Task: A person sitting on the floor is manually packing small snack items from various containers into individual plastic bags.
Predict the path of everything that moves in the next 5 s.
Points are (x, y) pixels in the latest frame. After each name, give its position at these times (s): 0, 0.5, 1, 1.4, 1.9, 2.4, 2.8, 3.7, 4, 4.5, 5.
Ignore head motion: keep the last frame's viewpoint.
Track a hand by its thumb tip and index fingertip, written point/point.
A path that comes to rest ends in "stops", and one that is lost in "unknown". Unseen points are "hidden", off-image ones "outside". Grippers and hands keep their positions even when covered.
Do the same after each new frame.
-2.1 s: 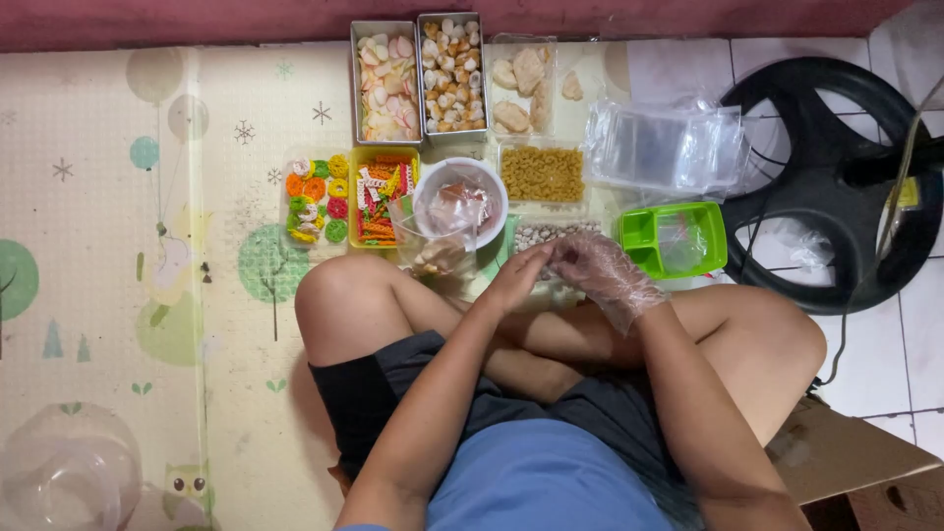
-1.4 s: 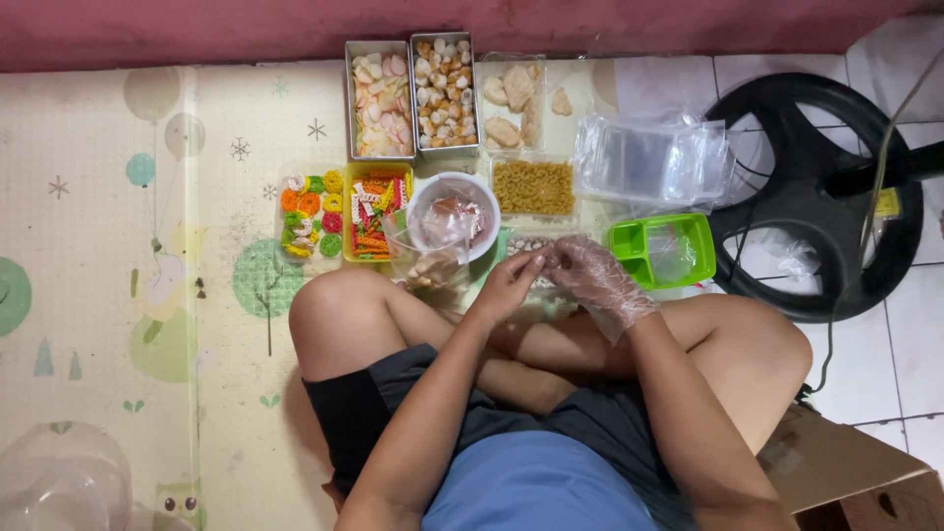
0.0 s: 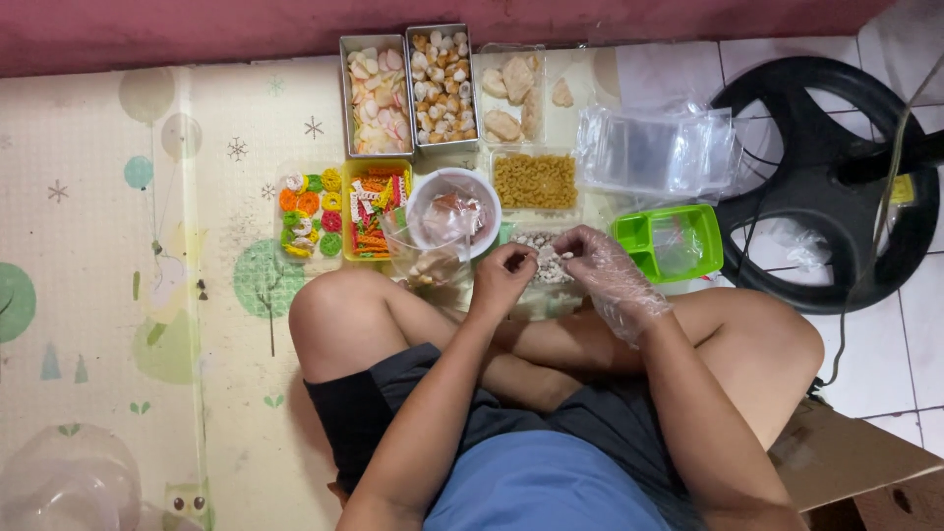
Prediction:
right hand: (568, 267)/(556, 249) (546, 263)/(548, 249) (546, 260)/(547, 253) (545, 270)/(545, 256) (547, 270)/(548, 262) (542, 274)/(547, 268) (542, 273)/(546, 264) (539, 247)/(552, 248) (556, 261)/(555, 248) (545, 272)/(544, 256) (542, 271)/(539, 254)

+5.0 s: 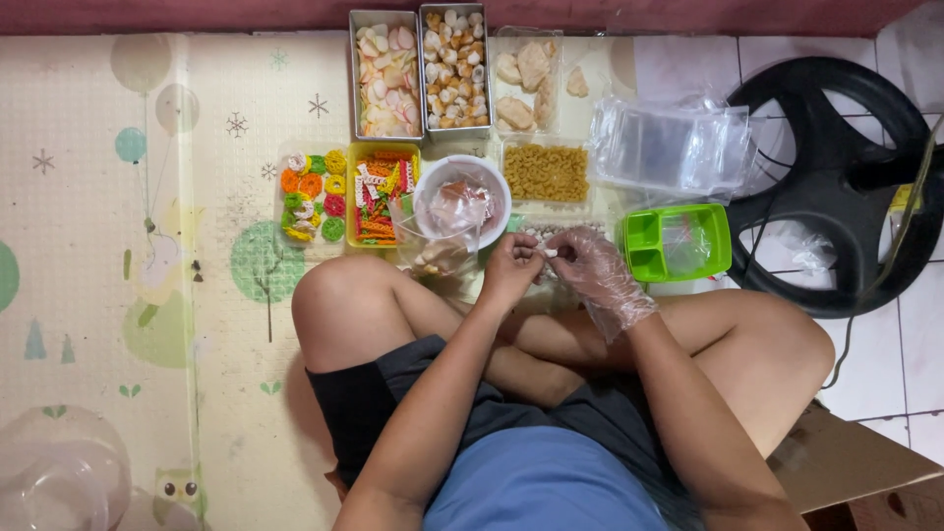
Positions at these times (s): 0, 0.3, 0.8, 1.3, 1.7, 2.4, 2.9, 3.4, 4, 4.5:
left hand: (539, 255)/(533, 245) (538, 256)/(531, 246) (537, 258)/(531, 246) (543, 266)/(542, 248) (540, 262)/(537, 244) (556, 278)/(551, 226) (557, 262)/(548, 230) (550, 265)/(547, 246) (550, 262)/(544, 236) (550, 260)/(533, 218)
right hand: (552, 263)/(550, 246) (552, 263)/(548, 244) (551, 260)/(553, 247) (552, 262)/(555, 250) (554, 267)/(556, 257) (566, 255)/(574, 243) (555, 253)/(549, 242) (562, 260)/(568, 249) (556, 253)/(558, 246) (564, 270)/(560, 248)

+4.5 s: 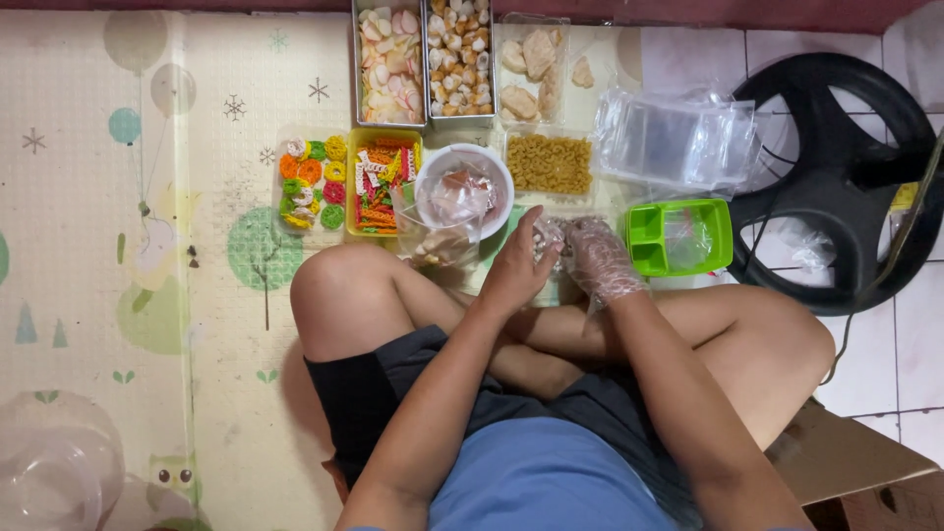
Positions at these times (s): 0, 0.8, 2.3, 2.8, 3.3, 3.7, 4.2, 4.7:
left hand: (556, 250)/(540, 206) (572, 251)/(538, 248) (553, 259)/(536, 252) (551, 254)/(539, 250) (544, 256)/(539, 248) (552, 262)/(556, 232) (556, 252)/(557, 226) (560, 264)/(553, 215)
right hand: (568, 260)/(564, 237) (561, 248)/(570, 246) (549, 249)/(549, 236) (545, 234)/(551, 230) (539, 249)/(534, 239) (556, 242)/(567, 242) (566, 229)/(570, 229) (564, 239)/(567, 235)

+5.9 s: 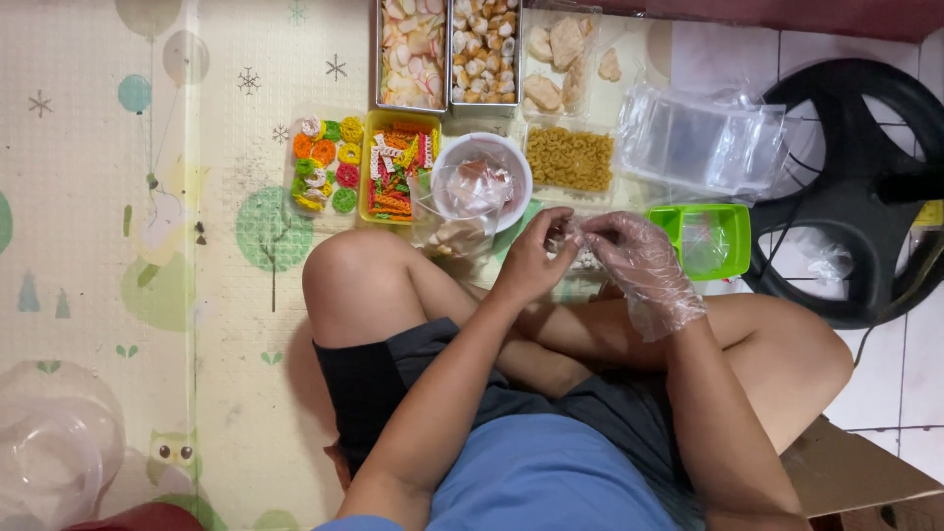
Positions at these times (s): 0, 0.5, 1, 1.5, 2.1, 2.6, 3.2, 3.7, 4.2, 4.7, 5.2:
small clear plastic bag: (571, 237) (574, 225) (451, 191) (435, 206) (429, 209) (444, 205) hidden hidden hidden hidden hidden
left hand: (577, 242)/(568, 213) (548, 236)/(561, 203) (421, 216)/(428, 197) (430, 204)/(432, 196) (421, 203)/(422, 200) (419, 216)/(423, 209) (431, 214)/(435, 196) (441, 205)/(439, 188) (436, 203)/(437, 186) (434, 210)/(430, 192) (432, 214)/(429, 192)
right hand: (590, 243)/(585, 231) (598, 216)/(600, 204) (484, 182)/(477, 168) (453, 198)/(444, 184) (446, 198)/(427, 175) (460, 182)/(456, 178) (699, 196)/(696, 199) (698, 215)/(695, 220) (687, 253)/(685, 256) (696, 231)/(693, 236) (727, 233)/(726, 235)

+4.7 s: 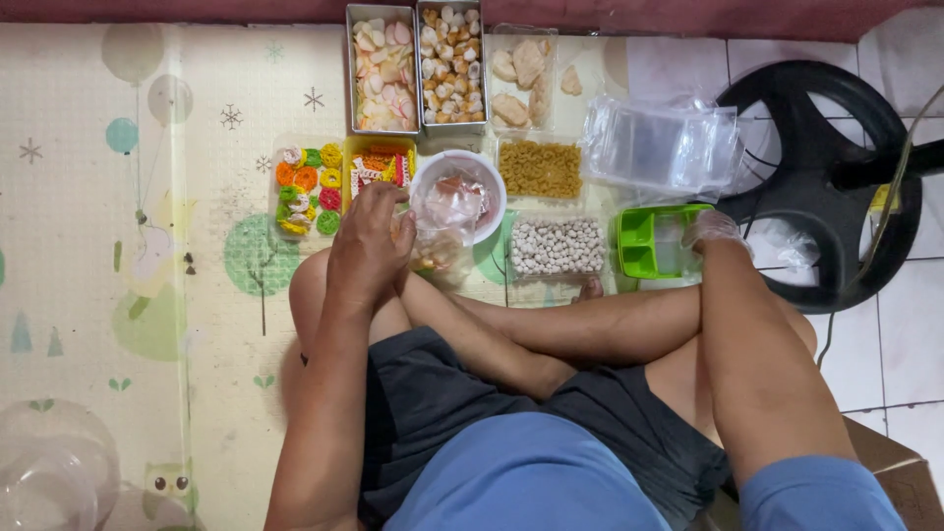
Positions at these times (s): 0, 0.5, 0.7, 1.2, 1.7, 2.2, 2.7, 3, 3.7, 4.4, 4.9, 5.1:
small clear plastic bag: (677, 240) (691, 235) (692, 209) (556, 238) (532, 259) (532, 258) (520, 256) stops
left hand: (410, 218)/(405, 203) (408, 223)/(404, 203) (401, 217)/(392, 180) (538, 247)/(534, 227) (540, 261)/(531, 262) (537, 256)/(534, 248) (523, 251)/(522, 244) (528, 251)/(524, 242) (517, 253)/(518, 250) (517, 249)/(516, 250) (526, 259)/(522, 256) (519, 257)/(517, 258)
right hand: (674, 231)/(672, 236) (702, 229)/(703, 232) (710, 217)/(707, 210) (582, 250)/(586, 231) (530, 242)/(539, 246) (532, 255)/(539, 251) (528, 264)/(530, 253) (528, 260)/(528, 248) (519, 271)/(523, 254) (526, 263)/(523, 246) (536, 259)/(531, 253) (535, 263)/(527, 255)

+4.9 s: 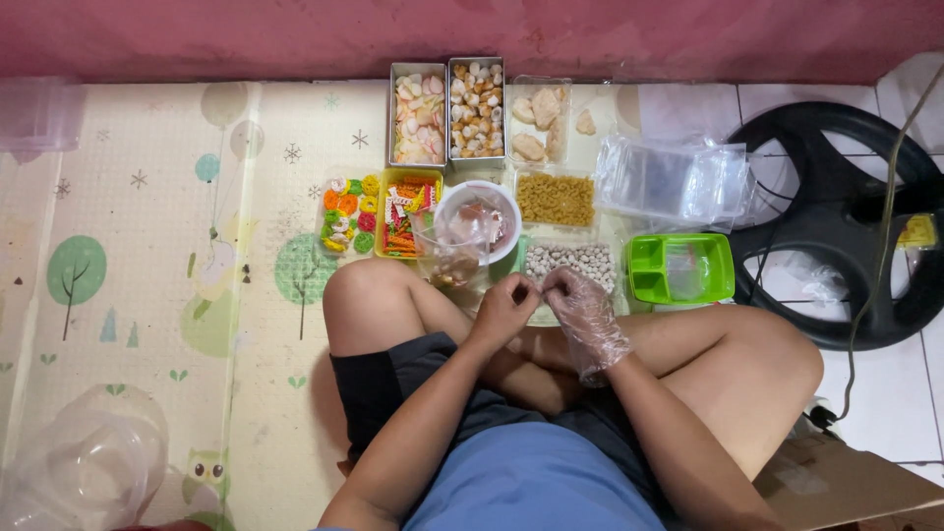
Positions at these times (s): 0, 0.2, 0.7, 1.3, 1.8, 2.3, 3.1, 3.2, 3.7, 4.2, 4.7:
small clear plastic bag: (540, 298) (537, 296) (533, 293) (537, 291) (528, 280) (518, 273) (526, 251) (533, 230) (534, 225) (483, 247) (476, 254)
left hand: (538, 294)/(535, 291) (532, 292)/(530, 293) (533, 300)/(529, 280) (536, 307)/(541, 266) (536, 292)/(533, 259) (530, 286)/(524, 254) (540, 255)/(530, 228) (546, 232)/(532, 209) (546, 225)/(532, 199) (504, 253)/(491, 221) (499, 263)/(487, 232)
right hand: (547, 294)/(543, 288) (546, 297)/(540, 290) (542, 302)/(540, 299) (533, 294)/(538, 289) (558, 232)/(565, 217) (528, 221)/(526, 202) (547, 192)/(554, 178) (556, 176)/(562, 168) (565, 176)/(571, 165) (591, 206)/(599, 207) (617, 198)/(627, 205)

